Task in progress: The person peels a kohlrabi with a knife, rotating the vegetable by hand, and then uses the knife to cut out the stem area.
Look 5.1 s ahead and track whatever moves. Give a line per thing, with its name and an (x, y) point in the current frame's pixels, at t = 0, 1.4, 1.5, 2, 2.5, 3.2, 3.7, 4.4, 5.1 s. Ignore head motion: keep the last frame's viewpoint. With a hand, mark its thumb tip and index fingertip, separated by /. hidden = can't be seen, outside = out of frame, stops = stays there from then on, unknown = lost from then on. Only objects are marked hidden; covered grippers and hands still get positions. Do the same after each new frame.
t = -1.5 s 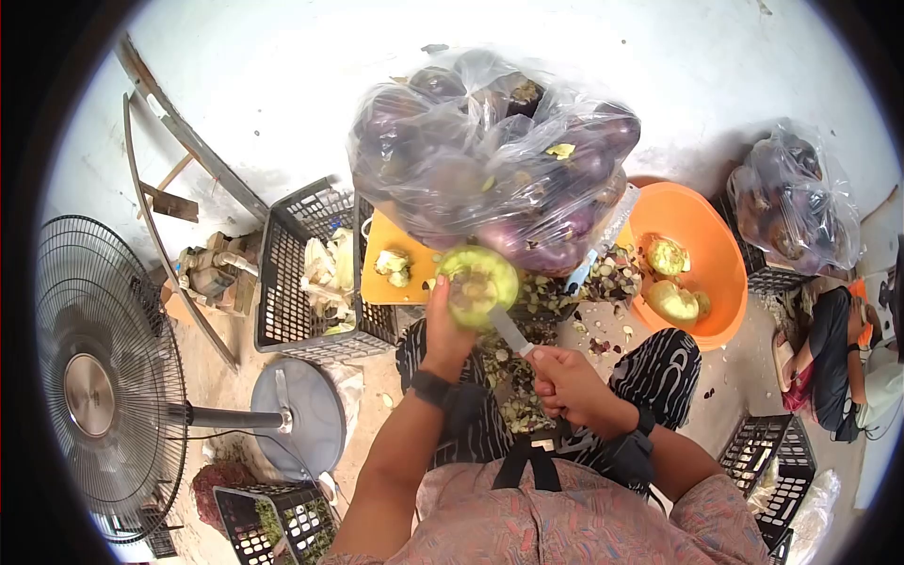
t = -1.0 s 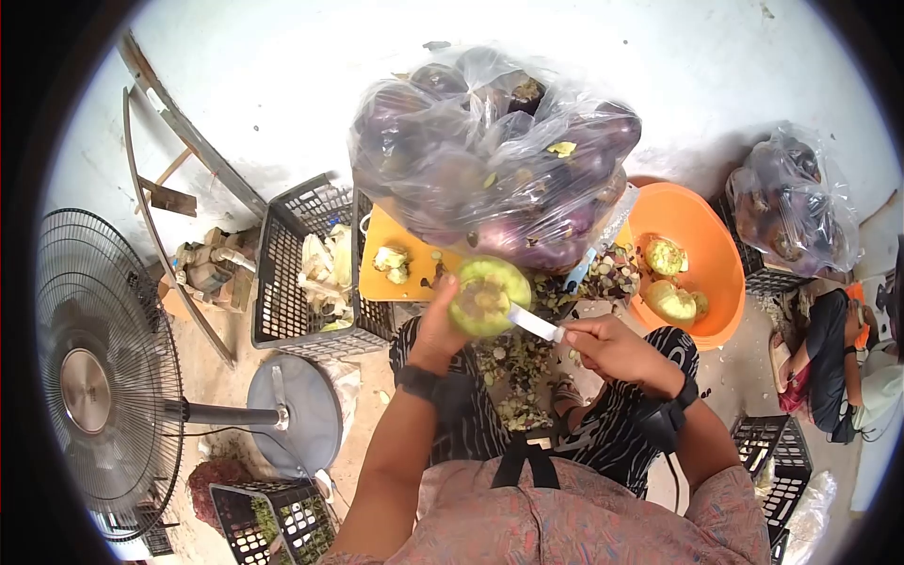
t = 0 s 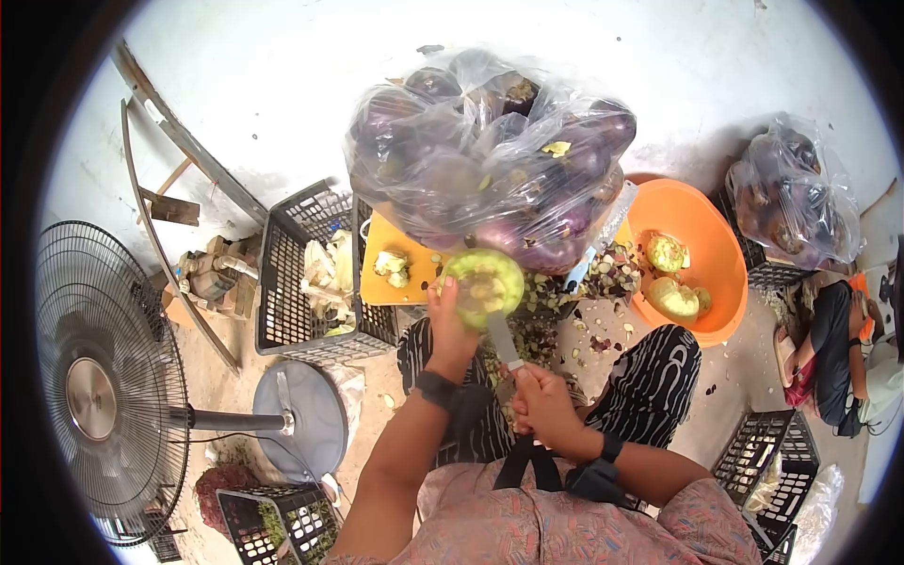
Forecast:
peeled green kohlrabi: (483, 287) (471, 283) (468, 285) (480, 290) (486, 290) (473, 288) (479, 300) (487, 301) (445, 268)
paring knife: (510, 356) (499, 346) (504, 343) (505, 352) (511, 347) (547, 337) (580, 284) (545, 298) (500, 299)
left hand: (447, 278)/(455, 270) (428, 284)/(446, 264) (425, 286)/(444, 268) (453, 287)/(463, 269) (460, 293)/(454, 269) (429, 280)/(462, 264) (427, 283)/(464, 269) (454, 311)/(471, 281) (400, 282)/(434, 252)
right hand: (517, 372)/(501, 369) (511, 357)/(490, 355) (515, 354)/(495, 353) (515, 366)/(492, 363) (520, 358)/(493, 356) (561, 354)/(545, 351) (584, 304)/(571, 302) (558, 313)/(536, 313) (521, 320)/(516, 295)

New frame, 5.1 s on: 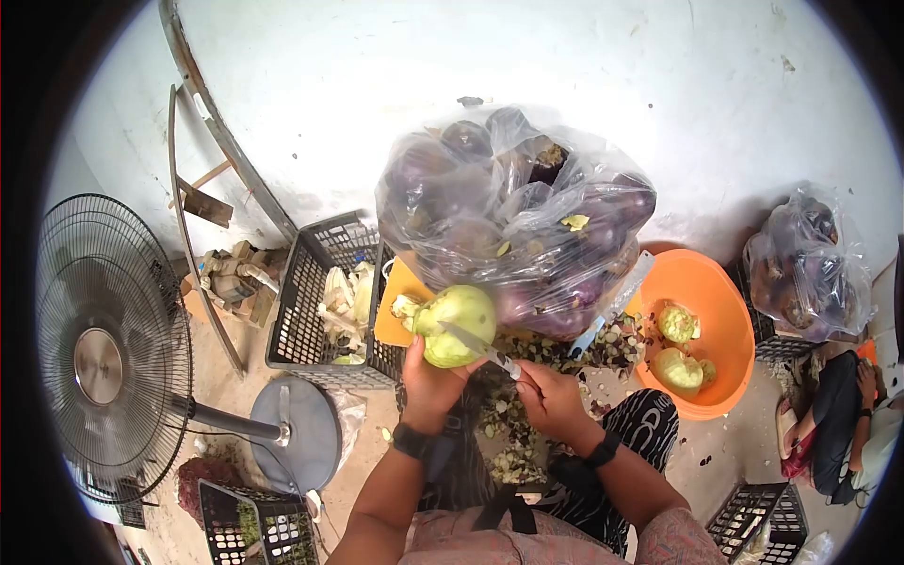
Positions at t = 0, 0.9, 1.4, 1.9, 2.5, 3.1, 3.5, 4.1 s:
paring knife: (503, 362) (548, 351) (519, 376) (528, 378) (530, 365) (531, 356) (531, 356) (521, 349)
left hand: (412, 332)/(448, 307) (435, 340)/(453, 308) (471, 359)/(439, 311) (480, 357)/(436, 315) (482, 354)/(439, 315) (478, 354)/(442, 313) (467, 354)/(437, 311) (466, 355)/(436, 309)
right hand: (519, 384)/(518, 360) (550, 380)/(553, 359) (543, 401)/(542, 377) (548, 400)/(548, 377) (550, 393)/(553, 369) (549, 383)/(553, 362) (550, 379)/(553, 358) (539, 376)/(540, 354)

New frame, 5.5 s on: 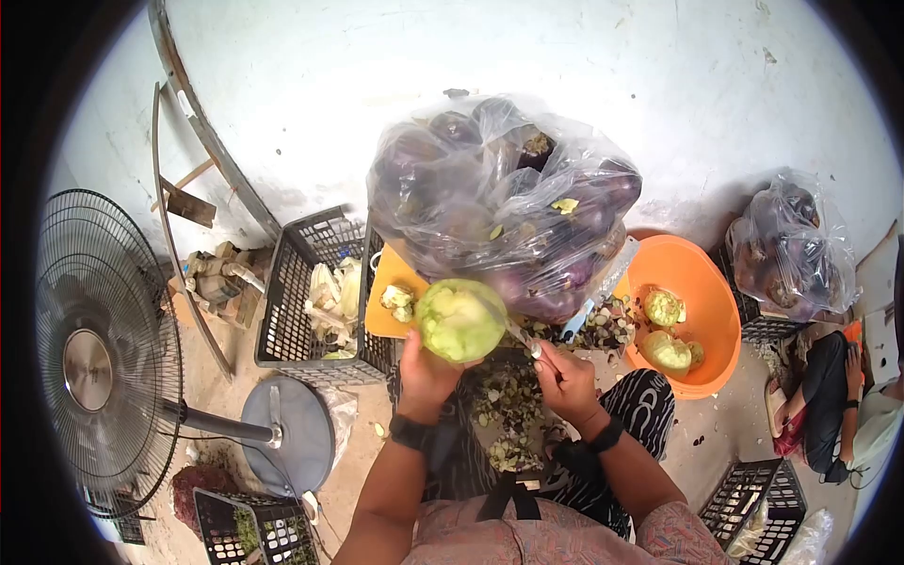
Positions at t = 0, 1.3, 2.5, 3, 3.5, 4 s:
peeled green kohlrabi: (460, 321) (440, 310) (440, 310) (441, 310) (442, 311) (456, 313)
paring knife: (528, 342) (511, 332) (490, 311) (511, 321) (499, 314) (508, 310)
left hand: (409, 323)/(445, 300) (392, 302)/(431, 280) (389, 302)/(436, 287) (388, 304)/(435, 288) (388, 300)/(441, 288) (399, 296)/(454, 287)
right hand: (538, 363)/(536, 342) (537, 352)/(536, 332) (516, 331)/(516, 308) (535, 343)/(537, 322) (523, 334)/(524, 310) (528, 329)/(531, 307)

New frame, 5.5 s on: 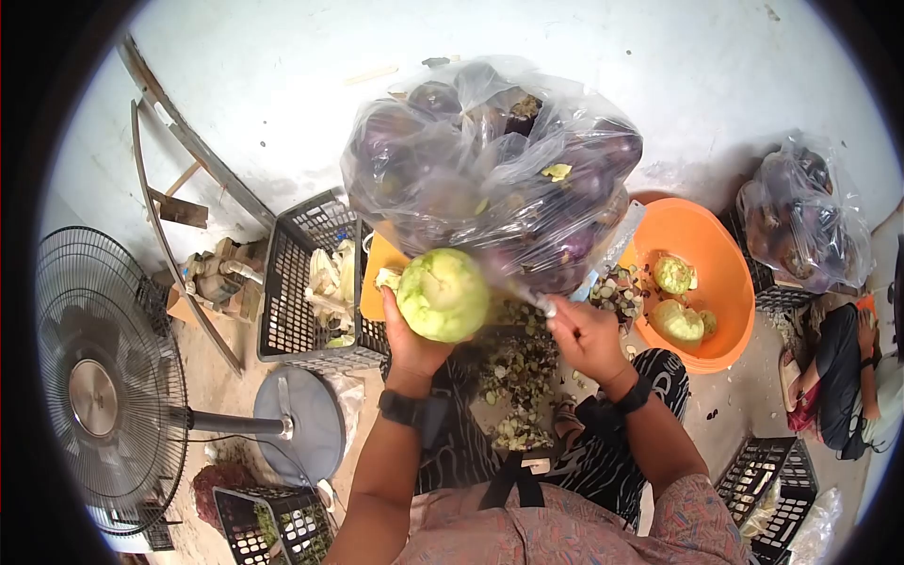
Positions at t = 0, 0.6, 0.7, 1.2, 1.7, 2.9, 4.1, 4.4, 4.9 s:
peeled green kohlrabi: (444, 295) (433, 295) (434, 296) (452, 306) (448, 303) (418, 285) stops
paring knife: (533, 298) (539, 294) (521, 313) (511, 314) (531, 300) (505, 309) (486, 328) (485, 321) (489, 319)
left hand: (376, 287)/(435, 263) (374, 292)/(424, 262) (370, 293)/(422, 264) (387, 287)/(444, 270) (384, 286)/(446, 268) (390, 317)/(409, 271) (443, 322)/(379, 284) stops
right hand: (548, 325)/(546, 298) (555, 323)/(554, 302) (541, 336)/(540, 312) (536, 338)/(535, 310) (554, 324)/(556, 298) (529, 334)/(523, 309) (506, 356)/(506, 331) (505, 350)/(507, 326) (514, 349)/(515, 324)

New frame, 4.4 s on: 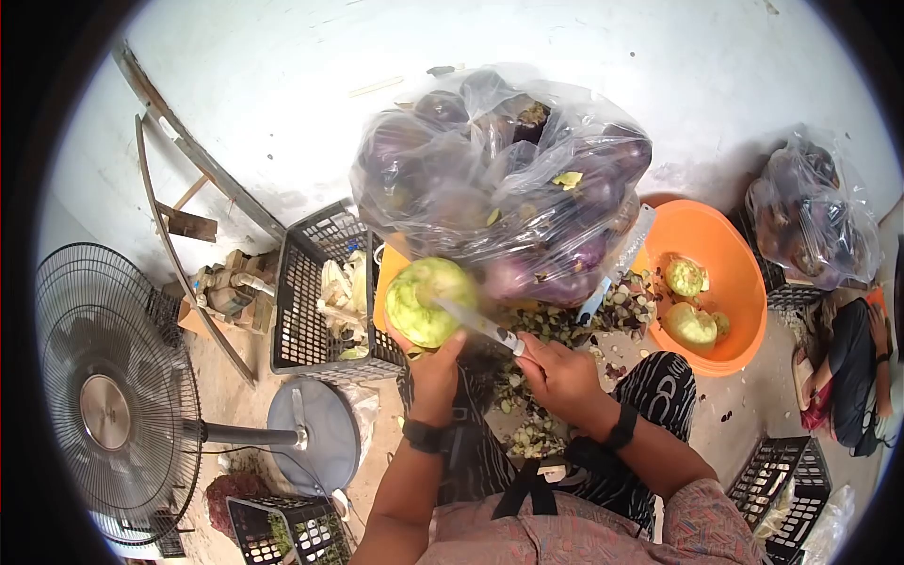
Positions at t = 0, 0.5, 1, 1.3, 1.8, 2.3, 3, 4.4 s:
paring knife: (500, 333) (503, 330) (500, 306) (506, 320) (483, 331) (501, 289) (486, 337) (471, 325)
left hand: (461, 334)/(399, 297) (460, 332)/(397, 298) (462, 333)/(397, 299) (434, 325)/(422, 293) (428, 327)/(427, 297) (421, 324)/(425, 290) (401, 335)/(422, 291) (417, 338)/(430, 294)
right hand: (520, 361)/(522, 337) (529, 360)/(530, 335) (515, 335)/(520, 311) (529, 344)/(529, 319) (503, 359)/(506, 327) (519, 317)/(522, 289) (512, 362)/(509, 331) (497, 353)/(496, 322)

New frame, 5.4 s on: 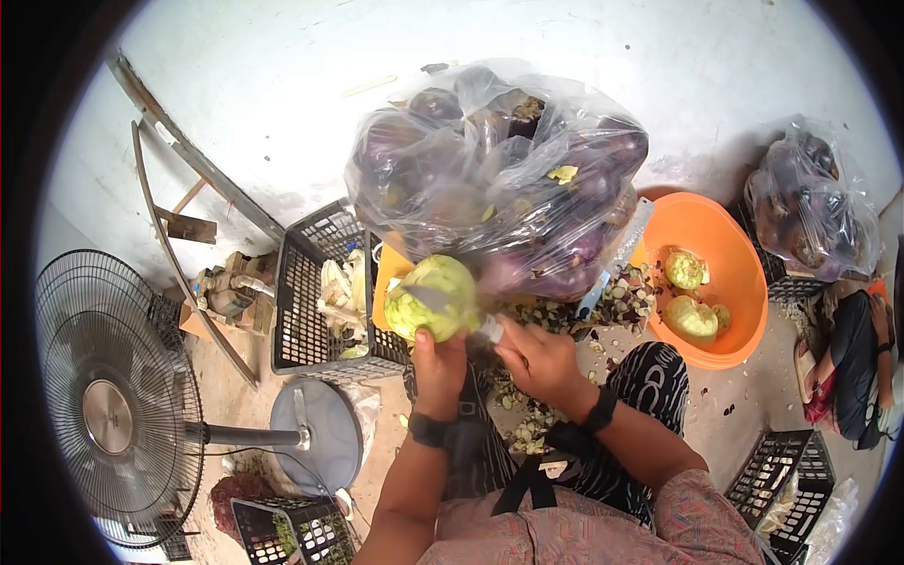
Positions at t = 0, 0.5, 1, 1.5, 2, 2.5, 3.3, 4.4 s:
peeled green kohlrabi: (432, 298) (433, 297) (431, 297) (429, 297) (428, 296) (426, 296) (456, 306) (478, 312)
paring knife: (476, 321) (498, 288) (469, 335) (496, 306) (475, 335) (479, 323) (510, 296) (509, 333)
left hand: (417, 335)/(426, 292) (417, 331)/(427, 288) (393, 332)/(418, 285) (386, 328)/(412, 284) (376, 323)/(417, 280) (371, 322)/(413, 279) (417, 322)/(443, 285) (443, 326)/(469, 299)
right hand: (505, 345)/(502, 315) (509, 327)/(516, 294) (499, 358)/(495, 326) (515, 332)/(514, 300) (502, 355)/(498, 328) (509, 343)/(504, 316) (533, 319)/(536, 287) (537, 356)/(536, 327)

